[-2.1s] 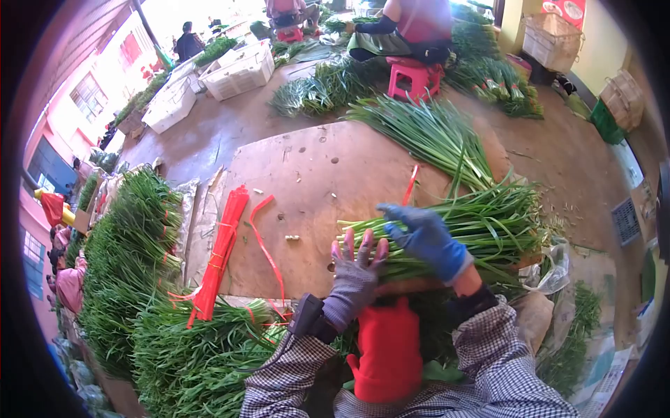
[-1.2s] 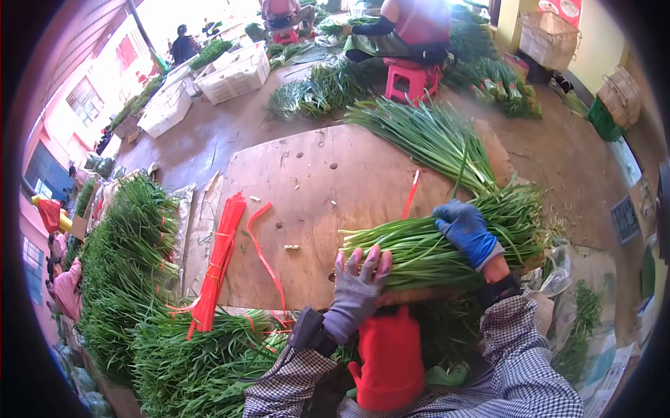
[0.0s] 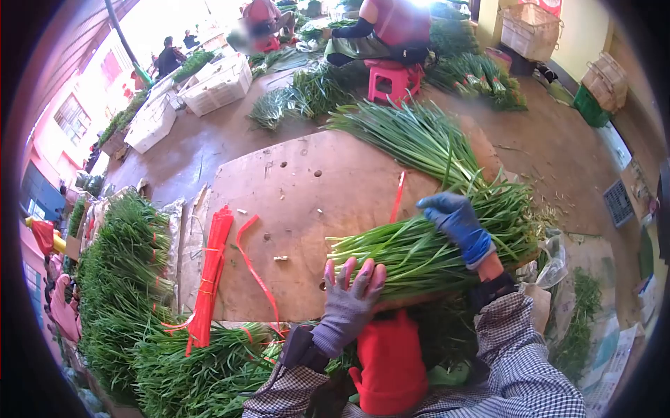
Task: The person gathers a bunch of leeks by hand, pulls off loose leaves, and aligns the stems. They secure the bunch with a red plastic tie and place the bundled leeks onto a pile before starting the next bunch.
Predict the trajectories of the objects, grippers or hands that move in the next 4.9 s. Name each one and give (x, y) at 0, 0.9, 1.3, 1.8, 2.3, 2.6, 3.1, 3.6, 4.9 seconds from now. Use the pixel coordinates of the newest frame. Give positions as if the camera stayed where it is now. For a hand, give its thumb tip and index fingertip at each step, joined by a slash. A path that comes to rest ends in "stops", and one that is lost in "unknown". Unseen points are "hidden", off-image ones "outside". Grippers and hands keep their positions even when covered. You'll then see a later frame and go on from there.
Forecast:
bunch of trimmed green leeks: (432, 248) (435, 244) (432, 246) (446, 246) (446, 241) (448, 245) (442, 244) (442, 244) (437, 248)
left hand: (379, 302)/(382, 269) (376, 300)/(382, 271) (376, 304)/(382, 271) (375, 298)/(375, 253) (377, 299)/(375, 250) (377, 298)/(375, 250) (375, 297)/(376, 254) (375, 299)/(376, 252) (355, 281)/(349, 259)
right hand: (426, 213)/(424, 203) (420, 228)/(438, 225) (481, 205)/(486, 205) (524, 267)/(530, 270) (463, 299)/(460, 298) (504, 225)/(501, 214) (492, 217)/(491, 212) (483, 308)/(475, 306) (371, 272)/(384, 263)

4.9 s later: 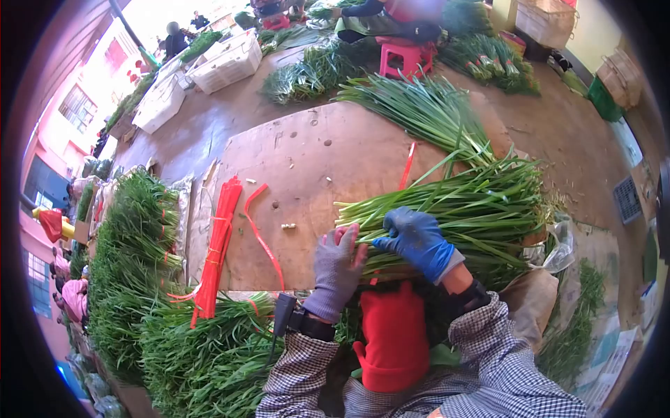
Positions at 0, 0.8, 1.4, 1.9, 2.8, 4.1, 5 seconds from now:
red plastic tie: (407, 168) (407, 168) (407, 168) (407, 168) (407, 168) (407, 168) (415, 157)
left hand: (362, 248)/(356, 225) (367, 241)/(365, 224) (369, 251)/(367, 246) (366, 246)/(363, 235) (249, 261)/(254, 250) (299, 230)/(301, 217) (373, 260)/(367, 247)
right hand: (378, 239)/(392, 230) (466, 298)/(469, 298) (379, 244)/(389, 239) (434, 252)/(436, 250) (395, 229)/(397, 228) (403, 260)/(408, 256) (406, 247)/(406, 244)

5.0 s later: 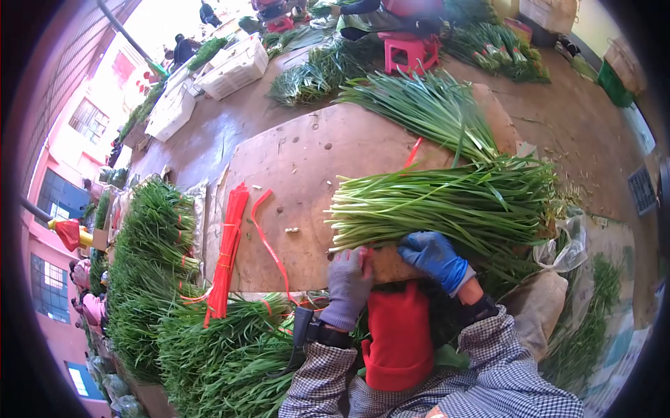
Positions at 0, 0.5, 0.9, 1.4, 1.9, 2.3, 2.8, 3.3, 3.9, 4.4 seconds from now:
bunch of trimmed green leeks: (442, 207) (442, 207) (442, 207) (445, 207) (459, 212) (461, 209) (449, 217) stops
bunch of blue-green leafy leeks: (427, 113) (427, 113) (427, 113) (427, 113) (427, 113) (427, 113) (432, 114) (421, 118) (412, 123) (404, 118)
red plastic tie: (411, 157) (390, 166) stops
left hand: (370, 262)/(364, 250) (381, 285)/(375, 272) (312, 240)/(309, 225) (336, 203)/(323, 185) (393, 191)/(369, 177) (400, 217)/(372, 191) (472, 135)/(458, 149) (464, 129)/(470, 144) (451, 134)/(460, 140) (452, 137)/(464, 144)
right hand: (403, 250)/(403, 246) (411, 259)/(409, 254) (416, 269)/(414, 263) (416, 267)/(413, 261) (414, 268)/(413, 262) (433, 272)/(427, 269) (521, 146)/(522, 136) (476, 162)/(478, 135) (493, 146)/(491, 151) (456, 160)/(464, 148)

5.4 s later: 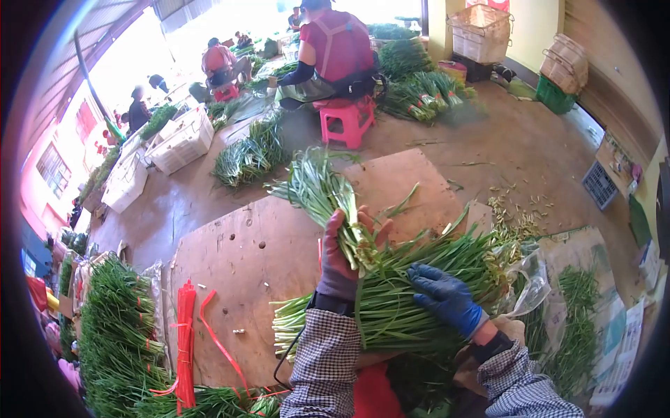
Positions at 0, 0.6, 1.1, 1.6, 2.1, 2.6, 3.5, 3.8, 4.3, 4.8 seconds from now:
bunch of blue-green leafy leeks: (329, 204) (245, 228) (233, 338) (217, 343) (230, 347) (229, 344) (230, 344) (233, 342) (234, 343) (219, 350)
left hand: (334, 214)/(362, 206) (236, 325)/(286, 276) (241, 394)/(265, 383) (211, 399)/(228, 384) (249, 407)/(244, 392) (245, 404)/(259, 391) (243, 403)/(255, 390) (244, 404)/(257, 391) (241, 405)/(256, 392) outside/(222, 414)
right hand: (419, 298)/(413, 276) (419, 300)/(416, 278) (407, 310)/(405, 290) (350, 365)/(344, 357) (281, 396)/(286, 389) (258, 378)/(280, 372) (254, 395)/(266, 387) (260, 386)/(255, 361) (264, 387)/(261, 354) (274, 377)/(265, 345)

